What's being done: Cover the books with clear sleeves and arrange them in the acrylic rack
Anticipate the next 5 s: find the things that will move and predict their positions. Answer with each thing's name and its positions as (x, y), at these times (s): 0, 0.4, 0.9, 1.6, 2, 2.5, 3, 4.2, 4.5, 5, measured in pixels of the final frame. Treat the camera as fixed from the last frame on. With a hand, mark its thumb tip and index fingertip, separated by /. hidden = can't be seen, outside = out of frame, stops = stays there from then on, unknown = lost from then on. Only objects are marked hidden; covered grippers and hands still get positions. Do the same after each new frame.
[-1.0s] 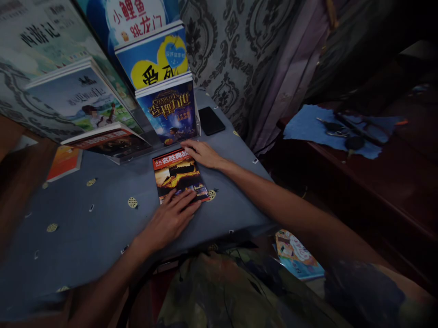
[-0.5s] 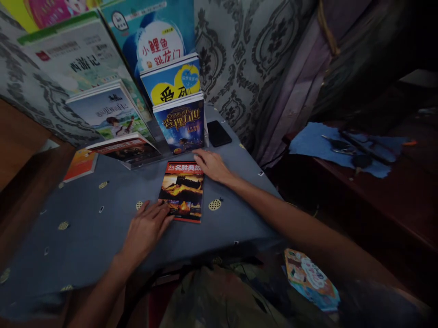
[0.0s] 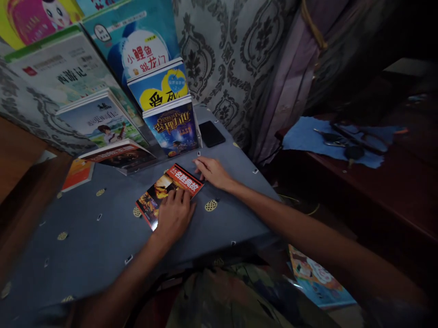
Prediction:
red and black paperback book: (170, 195) (171, 194) (170, 191) (173, 191) (173, 191) (174, 192) (173, 193) (143, 190) (137, 185) (127, 163)
left hand: (192, 202)/(189, 196) (187, 199)/(186, 198) (181, 197)/(180, 192) (187, 214)/(181, 204) (189, 217)/(188, 208) (170, 200)/(174, 193) (156, 182)/(157, 175) (125, 180)/(127, 178) (114, 175)/(117, 174) (99, 154)/(104, 155)
right hand: (194, 161)/(192, 169) (196, 158)/(193, 165) (190, 174)/(198, 182) (187, 171)/(179, 169) (183, 188)/(177, 176) (187, 215)/(178, 183) (190, 216)/(176, 186) (152, 180)/(159, 181) (143, 174)/(150, 174) (138, 155)/(140, 155)

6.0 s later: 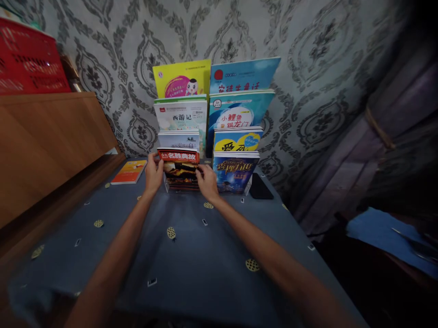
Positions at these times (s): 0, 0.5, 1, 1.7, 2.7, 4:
left hand: (163, 159)/(162, 155) (164, 165)/(166, 164) (164, 164)/(167, 165) (164, 164)/(167, 165) (165, 165)/(168, 166) (163, 162)/(165, 162)
right hand: (197, 170)/(193, 168) (196, 180)/(198, 167) (195, 182)/(198, 170) (198, 183)/(197, 168) (198, 170)/(198, 152) (191, 173)/(196, 153)

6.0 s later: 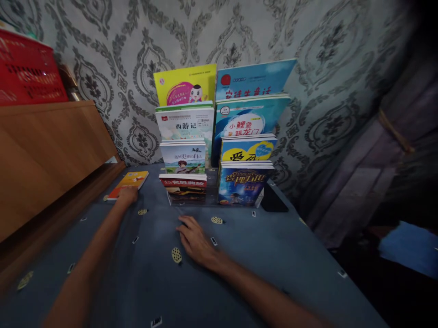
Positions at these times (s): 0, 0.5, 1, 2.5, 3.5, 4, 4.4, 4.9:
orange and yellow paperback book: (129, 185) hidden hidden (230, 265) (239, 264) (242, 261) (228, 259) (222, 255)
right hand: (182, 233)/(174, 233) (183, 233)/(174, 232) (183, 229)/(175, 226) (242, 235)/(233, 223) (252, 225)/(242, 220) (249, 226)/(243, 221) (252, 222)/(256, 239) (251, 222)/(259, 243)

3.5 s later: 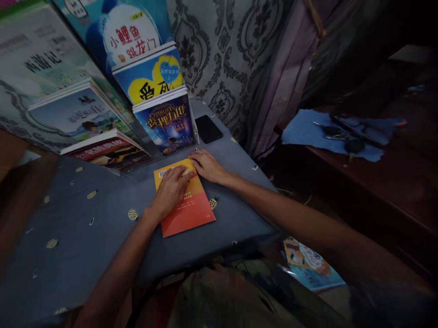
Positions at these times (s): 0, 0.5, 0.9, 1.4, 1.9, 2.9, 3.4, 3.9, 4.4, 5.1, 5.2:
orange and yellow paperback book: (183, 196) (182, 193) (171, 197) (166, 197) (167, 196) (166, 197) (168, 191) stops
left hand: (183, 182)/(195, 174) (209, 225)/(214, 211) (188, 220)/(182, 232) (186, 204)/(181, 190) (182, 200)/(180, 193) (166, 232)/(163, 209) (183, 218)/(175, 204) (183, 218)/(175, 206) (182, 180)/(182, 169) (172, 172)/(173, 163) (160, 174)/(160, 166)
right hand: (192, 161)/(185, 160) (190, 163)/(186, 161) (188, 159)/(196, 171) (186, 159)/(196, 173) (189, 154)/(192, 169) (187, 161)/(191, 171) (186, 165)/(184, 168) (185, 168)/(183, 169) (189, 167)/(183, 169) (183, 176)/(180, 167) (183, 177)/(180, 166)

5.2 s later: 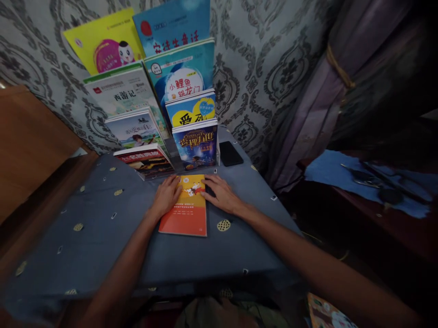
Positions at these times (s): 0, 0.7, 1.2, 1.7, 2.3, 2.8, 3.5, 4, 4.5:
orange and yellow paperback book: (184, 204) (185, 205) (185, 206) (184, 205) (184, 204) (176, 209) (176, 208) (179, 210) (160, 215)
left hand: (180, 186)/(181, 178) (175, 186)/(176, 179) (175, 186)/(176, 179) (175, 187)/(176, 179) (170, 184)/(171, 176) (187, 185)/(185, 182) (199, 199)/(196, 190) (175, 189)/(172, 183) (150, 192)/(149, 193)
right hand: (201, 192)/(199, 182) (201, 193)/(199, 181) (200, 192)/(198, 180) (198, 235)/(198, 198) (199, 234)/(197, 198) (198, 233)/(191, 217) (215, 205)/(207, 201) (200, 219)/(193, 206) (182, 205)/(184, 188)

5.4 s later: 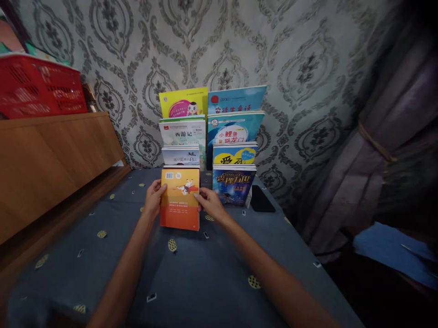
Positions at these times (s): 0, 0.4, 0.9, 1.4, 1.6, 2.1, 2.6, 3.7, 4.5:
orange and yellow paperback book: (180, 199) (180, 175) (181, 172) (179, 175) (180, 177) (181, 180) (183, 182) stops
left hand: (169, 184)/(165, 182) (167, 166)/(163, 161) (168, 166)/(164, 161) (165, 171)/(163, 166) (165, 174)/(164, 168) (166, 175)/(166, 171) (167, 177)/(168, 172) (169, 176)/(174, 162) (170, 177)/(170, 170)
right hand: (191, 193)/(193, 197) (195, 175)/(192, 173) (196, 175)/(193, 172) (196, 175)/(193, 173) (196, 177)/(194, 175) (196, 181)/(195, 181) (198, 184)/(198, 181) (195, 178)/(196, 161) (193, 181)/(197, 171)

